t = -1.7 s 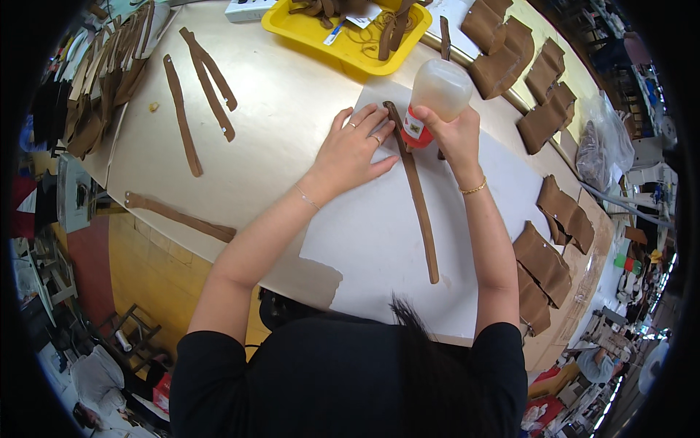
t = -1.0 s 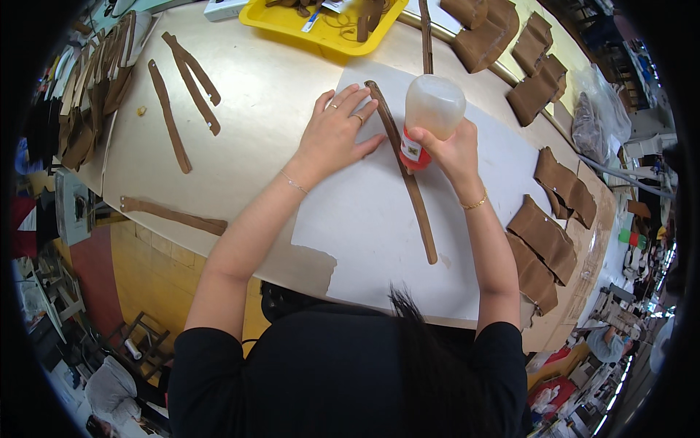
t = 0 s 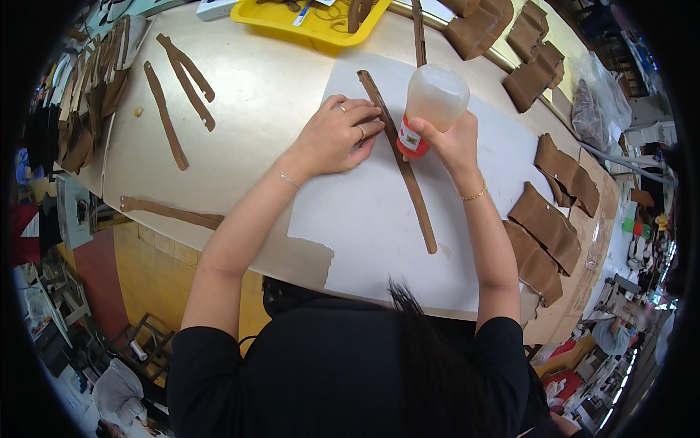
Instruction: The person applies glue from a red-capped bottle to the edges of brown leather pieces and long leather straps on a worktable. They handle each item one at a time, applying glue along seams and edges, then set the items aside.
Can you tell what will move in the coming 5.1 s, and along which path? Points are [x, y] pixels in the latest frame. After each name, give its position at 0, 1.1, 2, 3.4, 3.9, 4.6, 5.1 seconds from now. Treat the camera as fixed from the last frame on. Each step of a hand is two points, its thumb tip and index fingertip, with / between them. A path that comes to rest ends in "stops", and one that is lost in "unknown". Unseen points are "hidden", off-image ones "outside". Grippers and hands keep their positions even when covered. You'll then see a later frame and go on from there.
red-capped glue bottle: [432, 108] [445, 133] [455, 186] [482, 253] [518, 253] [519, 244] [516, 244]
left hand: [368, 140]/[379, 128] [390, 214]/[406, 194] [389, 211]/[405, 193] [402, 253]/[420, 243] [396, 222]/[409, 207] [357, 84]/[347, 73] [362, 82]/[355, 81]
right hand: [406, 121]/[420, 102] [419, 146]/[431, 127] [429, 204]/[444, 177] [467, 264]/[490, 236] [541, 269]/[518, 235] [542, 257]/[522, 227] [540, 258]/[519, 228]

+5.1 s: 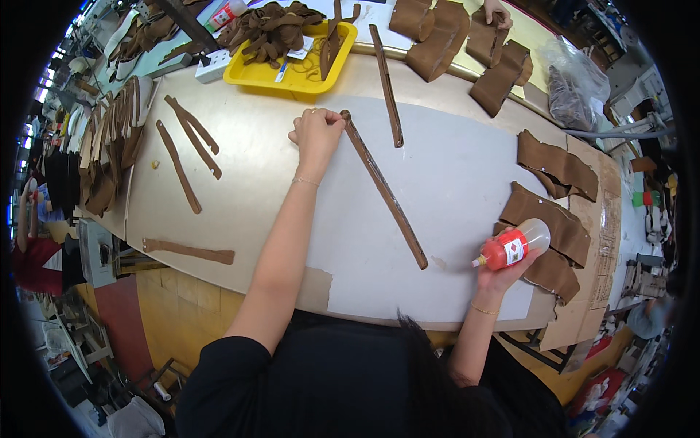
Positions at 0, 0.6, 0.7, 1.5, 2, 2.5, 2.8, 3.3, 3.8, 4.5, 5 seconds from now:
long brown leather strap: [386, 191] [379, 115] [379, 107] [370, 80] [418, 112] stops
left hand: [342, 122]/[337, 123] [365, 43]/[365, 39] [364, 35]/[366, 32] [350, 17]/[350, 11] [427, 90]/[420, 84] [460, 196]/[472, 172] [452, 183]/[466, 158] [446, 173]/[457, 160] [443, 173]/[463, 153] [460, 183]/[479, 157] [455, 190]/[463, 170]
right hand: [541, 253]/[515, 229] [535, 255]/[505, 230] [532, 257]/[504, 232] [530, 259]/[499, 233] [533, 257]/[500, 229] [537, 254]/[508, 227] [536, 243]/[506, 215] [535, 242]/[509, 219] stops

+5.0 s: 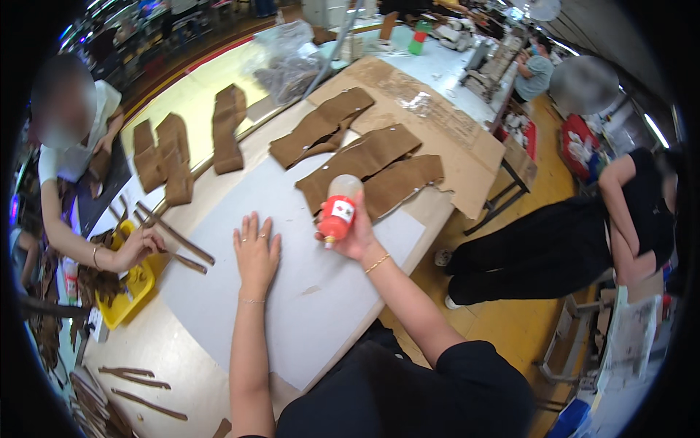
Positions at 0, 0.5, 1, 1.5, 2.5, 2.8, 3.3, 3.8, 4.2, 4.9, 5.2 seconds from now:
red-capped glue bottle: [340, 209] [346, 210] [379, 196] [416, 165] [397, 168] [389, 163] [394, 164] [394, 162] [395, 157] [273, 212] [251, 243]
wide stitched brown leather piece: [319, 124] [319, 124] [319, 124] [319, 124] [335, 114] [310, 108] [207, 367] [244, 361] [242, 360] [249, 354] [252, 354]
wide stitched brown leather piece: [330, 143] [330, 143] [330, 143] [330, 143] [336, 141] [311, 121] [208, 417] [303, 389] stops
left hand: [277, 237]/[267, 220] [280, 239]/[270, 222] [266, 235]/[260, 218] [270, 230]/[253, 209] [301, 127]/[292, 124] [311, 49]/[305, 37] [186, 349]/[170, 280] [195, 346]/[190, 338] [213, 369]/[218, 374] [238, 361]/[226, 364] [239, 362]/[235, 367]
right hand: [366, 190]/[325, 205] [371, 190]/[329, 206] [410, 187]/[364, 188] [445, 162]/[403, 154] [420, 158]/[386, 159] [415, 155]/[382, 156] [416, 154]/[384, 154] [414, 154]/[384, 152] [417, 148]/[383, 148] [290, 181]/[256, 213] [263, 207]/[237, 251]

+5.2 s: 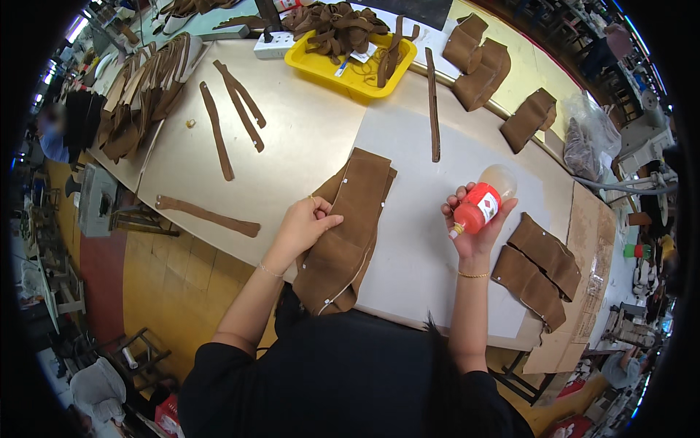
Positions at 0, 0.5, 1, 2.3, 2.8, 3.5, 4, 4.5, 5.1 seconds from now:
red-capped glue bottle: [483, 200] [433, 194] [427, 189] [428, 140] [581, 198] [601, 145] [574, 115] [572, 130] [557, 159]
wide stitched brown leather piece: [349, 228] [348, 229] [345, 229] [53, 172] [476, 138] [408, 204] [403, 204] [404, 202] [402, 194]
left hand: [338, 220]/[328, 216] [340, 215]/[329, 215] [328, 209]/[315, 213] unknown
right hand: [519, 201]/[472, 188] [468, 180]/[418, 173] [458, 175]/[413, 171] [465, 130]/[409, 120] [613, 219]/[576, 170] [651, 194]/[608, 107] [616, 159]/[584, 84] [615, 184]/[585, 90] [606, 232]/[561, 112]

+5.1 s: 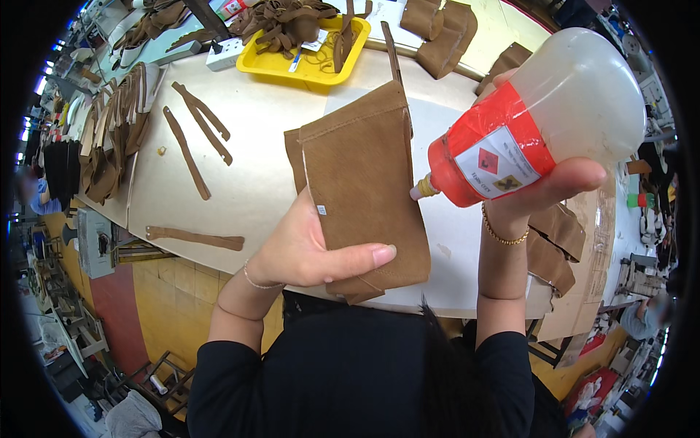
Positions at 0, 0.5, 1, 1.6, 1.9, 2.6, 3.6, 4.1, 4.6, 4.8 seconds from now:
red-capped glue bottle: [533, 123] [523, 161] [534, 106] [471, 36] [452, 44] [481, 101] [487, 123] [471, 121] [451, 152] [459, 129]
wide stitched brown leather piece: [363, 188] [354, 176] [350, 172] [348, 207] [345, 205] [342, 196] [342, 190] [353, 186] [350, 155] [336, 129]
left hand: [387, 255]/[384, 173] [382, 227]/[376, 157] [375, 214]/[373, 175] [373, 253]/[368, 190] [371, 252]/[366, 186] [369, 238]/[368, 183] [361, 213]/[363, 159] [367, 190]/[371, 141] [299, 109]/[326, 103] [346, 162]/[352, 103]
right hand: [603, 210]/[531, 65] [574, 193]/[506, 116] [594, 120]/[522, 66] [532, 24]/outside [512, 10]/outside [554, 95]/[475, 50] [521, 144]/[476, 69] [488, 174]/[446, 82] [501, 114]/[410, 143] [517, 91]/[410, 119]

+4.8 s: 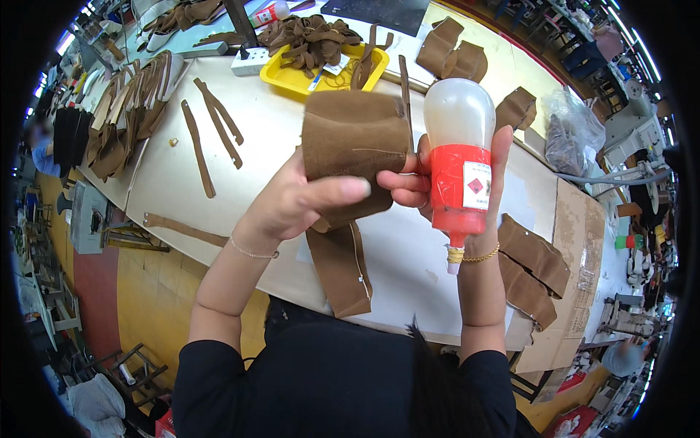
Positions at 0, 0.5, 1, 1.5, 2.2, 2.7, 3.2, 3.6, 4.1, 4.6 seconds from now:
red-capped glue bottle: [459, 162] [515, 76] [496, 87] [499, 118] [486, 158] [530, 138] [552, 68] [531, 56] [509, 93] [510, 138]
wide stitched brown leather piece: [354, 148] [347, 185] [347, 187] [343, 183] [339, 173] [328, 165] [361, 163] [363, 197] [350, 198] [347, 196]
left hand: [363, 176]/[371, 128] [360, 230]/[358, 148] [361, 234]/[356, 152] [359, 215]/[364, 149] [358, 182]/[358, 136] [283, 97]/[330, 96] [381, 236]/[376, 131] [375, 274]/[374, 160] [370, 267]/[367, 153] [367, 258]/[364, 149]
right hand: [514, 133]/[419, 148] [593, 101]/[518, 35] [588, 88]/[497, 24] [572, 146]/[528, 74] [565, 218]/[486, 106] [582, 131]/[495, 110] [633, 110]/[564, 35] unknown

